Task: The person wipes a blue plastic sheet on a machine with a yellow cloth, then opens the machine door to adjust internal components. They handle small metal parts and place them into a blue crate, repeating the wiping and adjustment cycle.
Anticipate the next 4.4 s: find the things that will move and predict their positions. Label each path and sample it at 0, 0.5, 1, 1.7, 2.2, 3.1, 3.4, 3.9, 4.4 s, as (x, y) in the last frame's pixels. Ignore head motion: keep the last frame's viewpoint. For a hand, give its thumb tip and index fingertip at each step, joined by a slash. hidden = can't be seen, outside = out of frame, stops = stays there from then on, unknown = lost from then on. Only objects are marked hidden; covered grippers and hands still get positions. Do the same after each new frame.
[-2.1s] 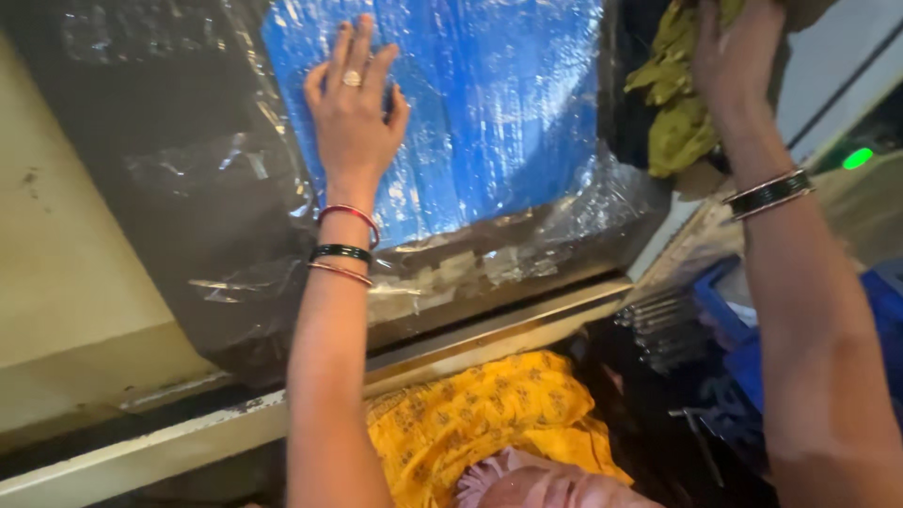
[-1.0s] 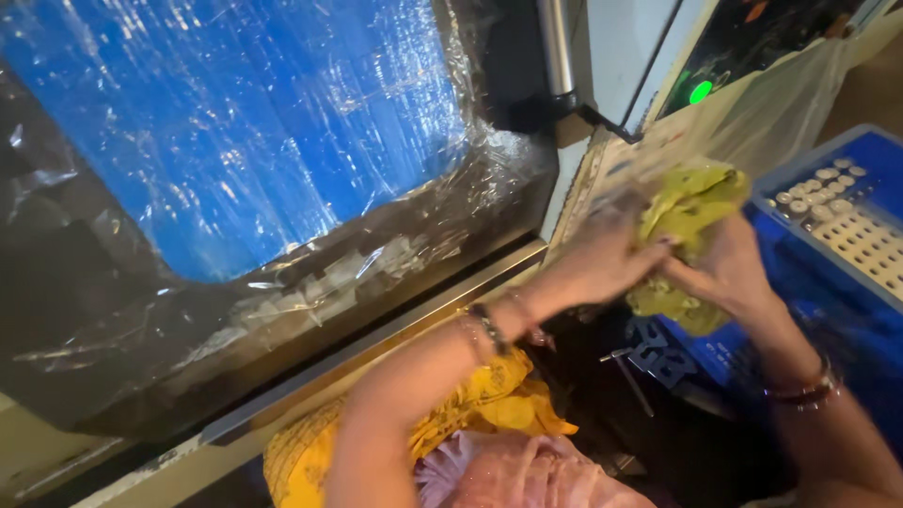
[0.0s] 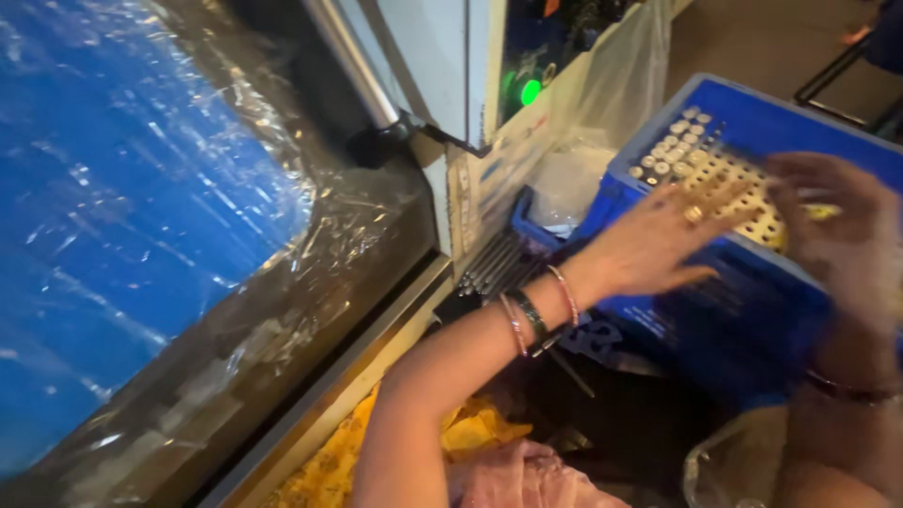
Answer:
sliding machine door with blue window: (141, 240) (141, 240) (21, 258) outside outside stops
shiny machined metal rod: hidden hidden hidden outside outside (81, 295) (334, 279) (548, 334) (554, 337)
dull metal rod: (571, 374) (571, 374) (571, 374) (571, 374) (571, 374) (571, 374) (576, 370) (584, 365) (385, 267)
left hand: (708, 273)/(748, 207) (418, 95)/(340, 41) (401, 110)/(362, 96) outside (111, 249)/(57, 239) (62, 264)/(44, 255) (351, 285)/(358, 271) (550, 337)/(555, 314) (413, 280)/(414, 269)
right hand: (766, 187)/(775, 171) (546, 75)/(535, 86) (533, 49)/(523, 70) (553, 72)/(543, 100) unknown

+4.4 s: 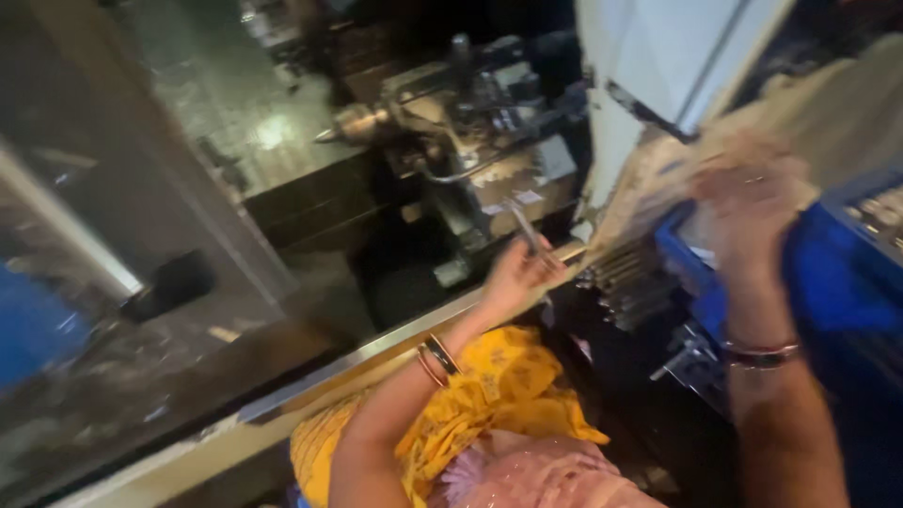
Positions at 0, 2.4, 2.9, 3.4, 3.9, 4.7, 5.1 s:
sliding machine door with blue window: (92, 296) (92, 296) (92, 296) (92, 296) (92, 296) (55, 285) (116, 249)
dull metal rod: (528, 230) (280, 156) stops
left hand: (543, 254)/(547, 244) (291, 113)/(282, 113) (299, 113)/(287, 112) (298, 112)/(286, 110) (333, 140)/(328, 114) (112, 289)/(165, 264) (157, 276)/(197, 252)
right hand: (712, 185)/(733, 155) (779, 106)/(772, 111) (820, 104)/(804, 116) (846, 96)/(800, 116) (833, 93)/(804, 116) (820, 84)/(799, 110) (818, 69)/(782, 104)

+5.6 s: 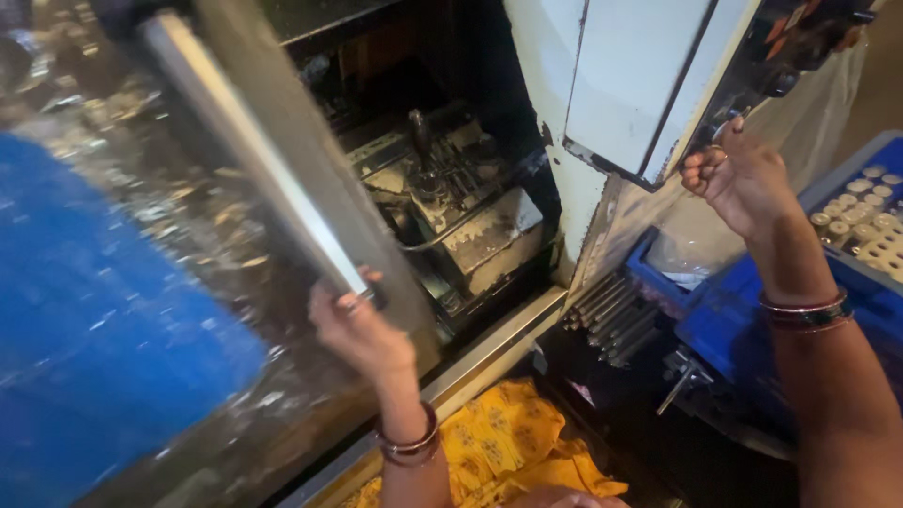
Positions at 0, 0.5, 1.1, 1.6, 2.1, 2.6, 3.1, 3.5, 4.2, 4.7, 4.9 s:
sliding machine door with blue window: (141, 310) (244, 234) (277, 307) stops
shiny machined metal rod: (673, 394) (673, 394) (673, 394) (673, 394) (672, 404) (690, 426) (563, 435) (640, 399) (692, 384) (692, 410) (682, 406)
small notched metal gauge plate: hidden hidden hidden hidden hidden hidden hidden (700, 411) (693, 412) (688, 412) (676, 413)
left hand: (343, 302)/(355, 271) (555, 193)/(529, 165) (518, 434)/(520, 416) outside (542, 449)/(550, 449) (526, 457)/(531, 453) (560, 451)/(569, 450) (587, 480)/(594, 486) (572, 466)/(578, 466) (587, 467)/(592, 464) (601, 445)/(610, 433)
right hand: (731, 124)/(725, 134) (738, 153)/(711, 164) (646, 427)/(646, 416) outside (661, 373)/(678, 385) (665, 387)/(659, 380) (564, 434)/(555, 432) (634, 396)/(627, 395) (673, 386)/(687, 370) (678, 421)/(690, 407) (663, 422)/(669, 410)

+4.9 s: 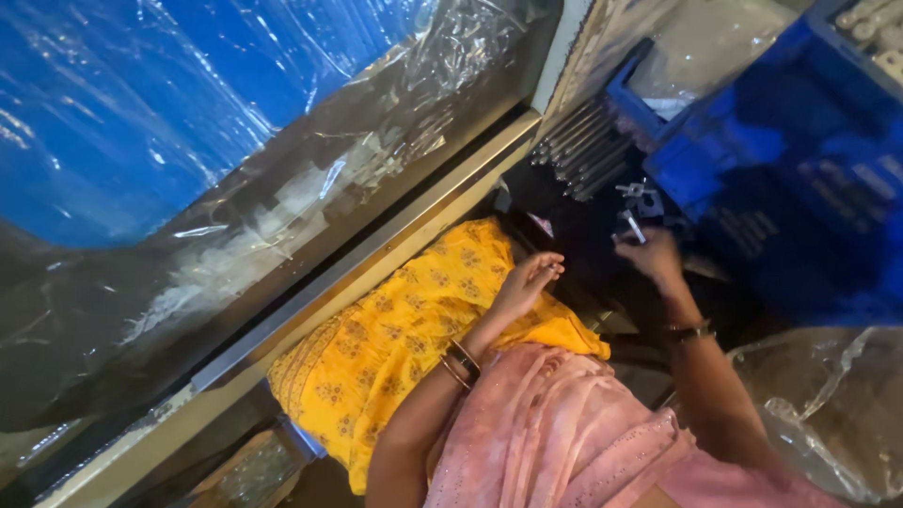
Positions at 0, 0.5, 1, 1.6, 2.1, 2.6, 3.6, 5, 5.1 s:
shiny machined metal rod: (635, 229) (599, 225) (614, 230) (542, 258) (549, 270) (540, 282) (674, 224) (554, 241) (542, 246)
small notched metal gauge plate: (626, 236) (528, 268) (544, 268) (547, 267) (537, 273) (527, 283) (531, 300) stops
dark metal gauge plate: (660, 239) (660, 239) (660, 239) (660, 239) (660, 239) (660, 239) (661, 236) (545, 276) (542, 277)
left hand: (555, 265)/(563, 255) (526, 263)/(533, 248) (539, 269)/(542, 254) (539, 272)/(538, 247) (565, 288)/(549, 258) (521, 263)/(530, 279) (532, 275)/(542, 268) (533, 263)/(550, 271) (533, 263)/(548, 272)
right hand: (612, 245)/(619, 234) (609, 245)/(594, 224) (614, 217)/(616, 211) (533, 290)/(537, 255) (526, 283)/(538, 277) (537, 292)/(534, 287) (643, 238)/(665, 233) (559, 290)/(554, 236) (544, 301)/(540, 238)

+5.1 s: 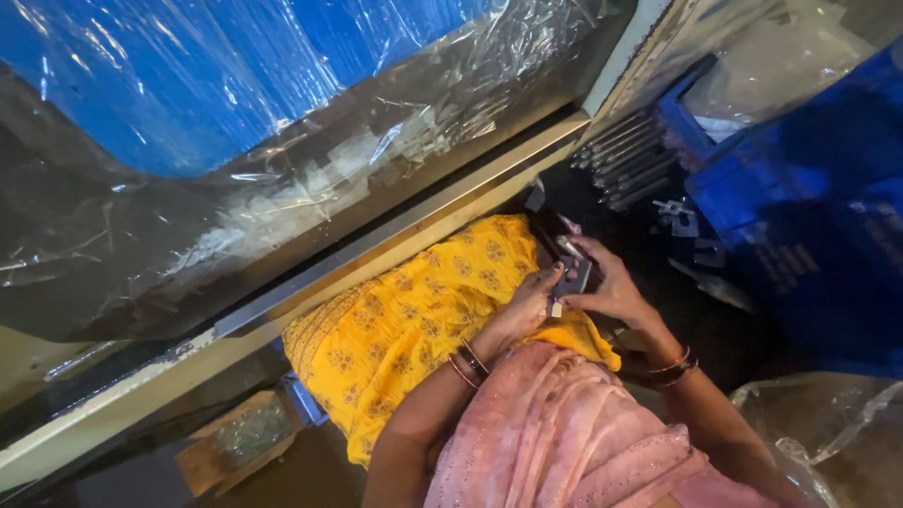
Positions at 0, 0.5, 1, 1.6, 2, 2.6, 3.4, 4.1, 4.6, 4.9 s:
shiny machined metal rod: (571, 250) (580, 281) (657, 243) (723, 236) (602, 244) (575, 267) (694, 219) (637, 245) (582, 250) (562, 245)
small notched metal gauge plate: (556, 306) (556, 311) (550, 290) (547, 306) (556, 309) (551, 315) (538, 303) (550, 311) (544, 296) (534, 287)
dark metal gauge plate: (570, 278) (570, 285) (546, 269) (555, 291) (562, 298) (559, 300) (546, 289) hidden hidden hidden
square metal gauge plate: (710, 253) (710, 253) (710, 252) (710, 251) (577, 273) (578, 283) (551, 278) hidden hidden hidden
slotted metal gauge plate: (684, 223) (684, 223) (684, 223) (684, 223) (684, 223) (684, 223) (685, 224) (596, 278) (553, 260) (538, 257)
left hand: (558, 266)/(571, 278) (559, 271)/(572, 276) (532, 257)/(543, 277) (547, 268)/(564, 279) (562, 277)/(570, 284) (560, 276)/(569, 283) (527, 259)/(556, 268) (555, 276)/(569, 288) (539, 259)/(551, 267) (526, 251)/(541, 255)
right hand: (565, 304)/(570, 241) (562, 302)/(574, 279) (628, 261)/(652, 270) (688, 248)/(708, 237) (585, 270)/(591, 261) (559, 296)/(572, 253) (674, 223)/(689, 220) (612, 277)/(624, 263) (593, 267)/(585, 246) (577, 256)/(570, 238)

